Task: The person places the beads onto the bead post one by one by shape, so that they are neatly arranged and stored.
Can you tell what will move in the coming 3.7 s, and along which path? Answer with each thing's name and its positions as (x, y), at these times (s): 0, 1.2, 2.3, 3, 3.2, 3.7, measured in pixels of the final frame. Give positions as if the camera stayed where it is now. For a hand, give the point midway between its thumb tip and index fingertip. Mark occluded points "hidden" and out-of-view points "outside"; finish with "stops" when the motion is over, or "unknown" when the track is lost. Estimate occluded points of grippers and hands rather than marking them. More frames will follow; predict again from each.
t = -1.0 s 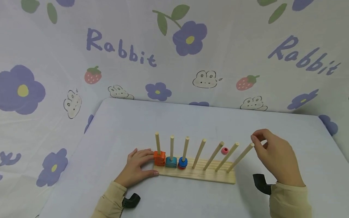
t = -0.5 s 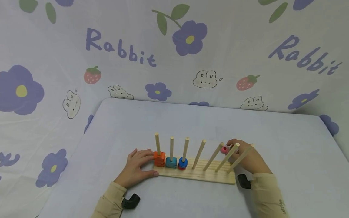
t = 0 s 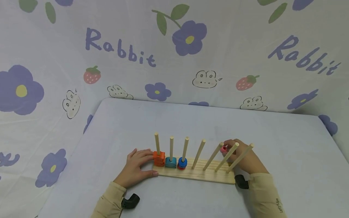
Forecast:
pink round bead: (224, 150) (249, 123) (203, 143) (196, 159) (194, 163) (192, 166)
right hand: (221, 145) (245, 123) (204, 141) (197, 157) (196, 161) (193, 166)

